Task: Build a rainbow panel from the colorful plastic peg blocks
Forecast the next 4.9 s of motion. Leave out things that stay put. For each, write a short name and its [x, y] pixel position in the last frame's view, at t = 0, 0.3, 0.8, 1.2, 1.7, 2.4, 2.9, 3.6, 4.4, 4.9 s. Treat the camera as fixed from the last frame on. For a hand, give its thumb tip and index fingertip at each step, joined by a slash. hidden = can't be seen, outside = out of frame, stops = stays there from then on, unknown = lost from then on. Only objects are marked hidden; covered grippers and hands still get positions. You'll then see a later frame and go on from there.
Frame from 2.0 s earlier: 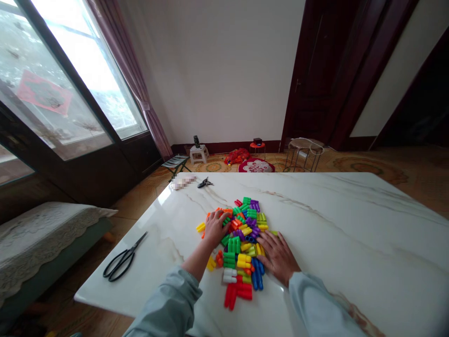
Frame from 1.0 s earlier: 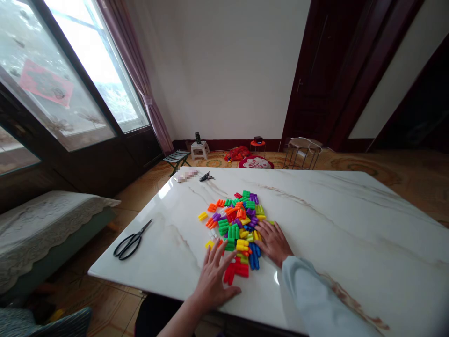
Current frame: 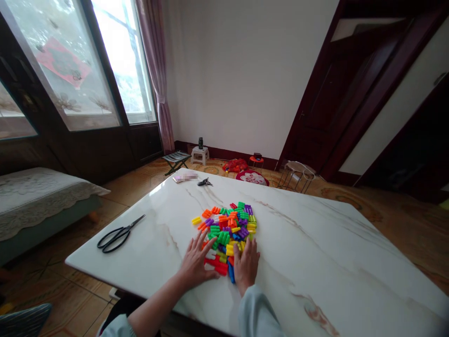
green peg block: [224, 239] [221, 237] [221, 237] [221, 237] [221, 237] [213, 241] [267, 236] [252, 244] [230, 267] [262, 233]
left hand: [219, 275]/[216, 238] [218, 270]/[213, 235] [219, 268]/[214, 234] [219, 265]/[213, 234] [217, 262]/[212, 235] [213, 260]/[212, 235] [214, 261]/[212, 235] [214, 260]/[212, 236] stops
right hand: [235, 246]/[248, 237] [232, 249]/[240, 234] [235, 202]/[232, 203] [245, 207]/[244, 207] [255, 236]/[256, 229] [213, 245]/[212, 241] [265, 238]/[269, 235] [253, 245]/[255, 244] [232, 268]/[230, 265] [263, 234]/[264, 233]

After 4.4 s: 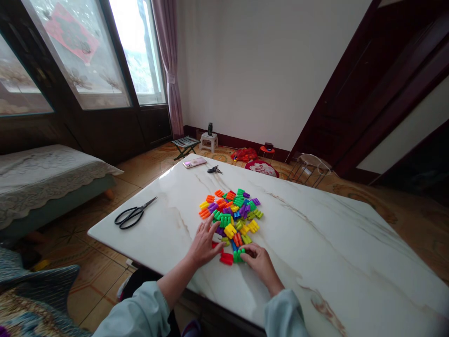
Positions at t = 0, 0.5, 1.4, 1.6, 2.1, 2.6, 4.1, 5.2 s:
green peg block: [239, 255] [272, 226] [269, 207] [269, 207] [269, 207] [269, 207] [269, 207] [263, 214]
orange peg block: [238, 240] [238, 240] [238, 240] [235, 248] [237, 255] stops
right hand: [241, 256]/[240, 253] [274, 227]/[274, 225] [262, 213]/[264, 208] [250, 219]/[251, 213] [254, 220]/[259, 217] [258, 223]/[257, 218] [259, 218]/[262, 217] [266, 218]/[265, 216]

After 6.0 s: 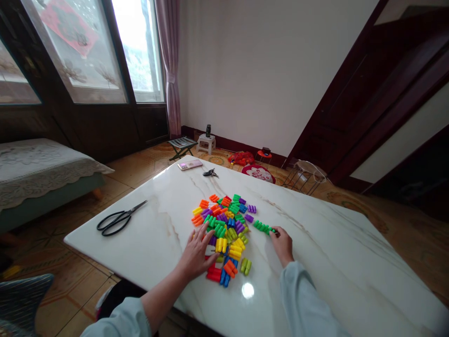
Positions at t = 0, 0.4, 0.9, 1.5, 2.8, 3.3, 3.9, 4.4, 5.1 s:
green peg block: hidden hidden hidden [235, 209] [233, 210] [232, 208] [255, 213] [261, 226] [259, 226]
right hand: [272, 233]/[271, 230] [263, 230]/[264, 223] [262, 222]/[261, 219] [267, 227]/[268, 221] [237, 217]/[233, 209] [236, 210]/[234, 209] [253, 211]/[254, 210] [261, 228]/[263, 230] [261, 228]/[262, 225]

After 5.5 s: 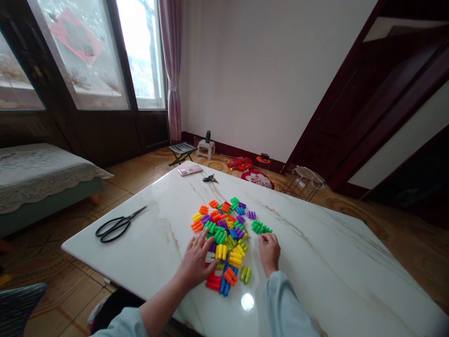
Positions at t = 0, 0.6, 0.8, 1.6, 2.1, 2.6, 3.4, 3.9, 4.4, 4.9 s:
green peg block: hidden hidden [210, 227] [210, 227] [210, 227] [210, 227] [210, 226] [217, 219] [268, 237] [267, 233]
right hand: [261, 236]/[261, 238] [257, 236]/[258, 232] [256, 236]/[254, 232] [254, 236]/[252, 230] [264, 236]/[263, 235] [263, 236]/[263, 233] [214, 227]/[211, 220] [217, 221]/[217, 219] [273, 238]/[270, 235] [267, 238]/[266, 239]

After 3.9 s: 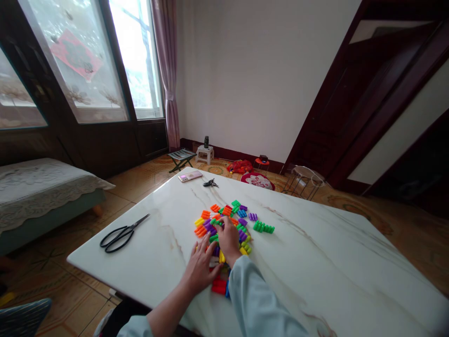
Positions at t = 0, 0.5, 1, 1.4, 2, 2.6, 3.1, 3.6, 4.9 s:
green peg block: [219, 223] [271, 238] [269, 234] stops
green peg block: hidden [224, 240] [224, 240] [224, 240] [224, 240] [224, 240] [222, 235] [265, 239] [256, 230]
right hand: [219, 224]/[219, 222] [276, 238]/[273, 235] [270, 239]/[269, 240] [266, 240]/[264, 237] [270, 240]/[269, 237] [240, 239]/[239, 239] [225, 238]/[226, 237] [268, 239]/[268, 239] [258, 248]/[254, 239]

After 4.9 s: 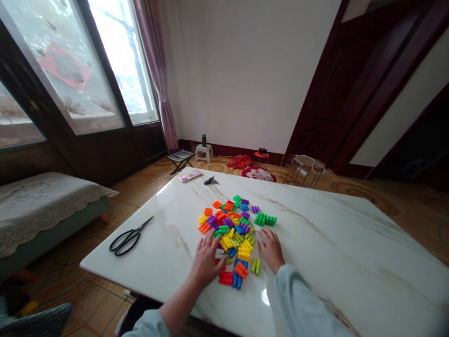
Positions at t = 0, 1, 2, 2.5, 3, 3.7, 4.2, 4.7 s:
green peg block: [237, 199] [240, 200] [248, 218] [251, 246] [267, 248] [270, 226] stops
orange peg block: [241, 271] [241, 271] [241, 271] [241, 271] [241, 271] [241, 271] [241, 271] [252, 290]
left hand: [223, 256]/[222, 238] [238, 208]/[242, 194] [247, 216]/[246, 220] [246, 246]/[249, 244] [238, 248]/[240, 244] [236, 244]/[238, 249] stops
right hand: [261, 239]/[257, 231] [259, 249]/[254, 234] [259, 249]/[255, 234] [254, 244]/[250, 239] [268, 250]/[268, 245] [274, 229]/[272, 224] [273, 236]/[268, 230] [246, 303]/[248, 314]

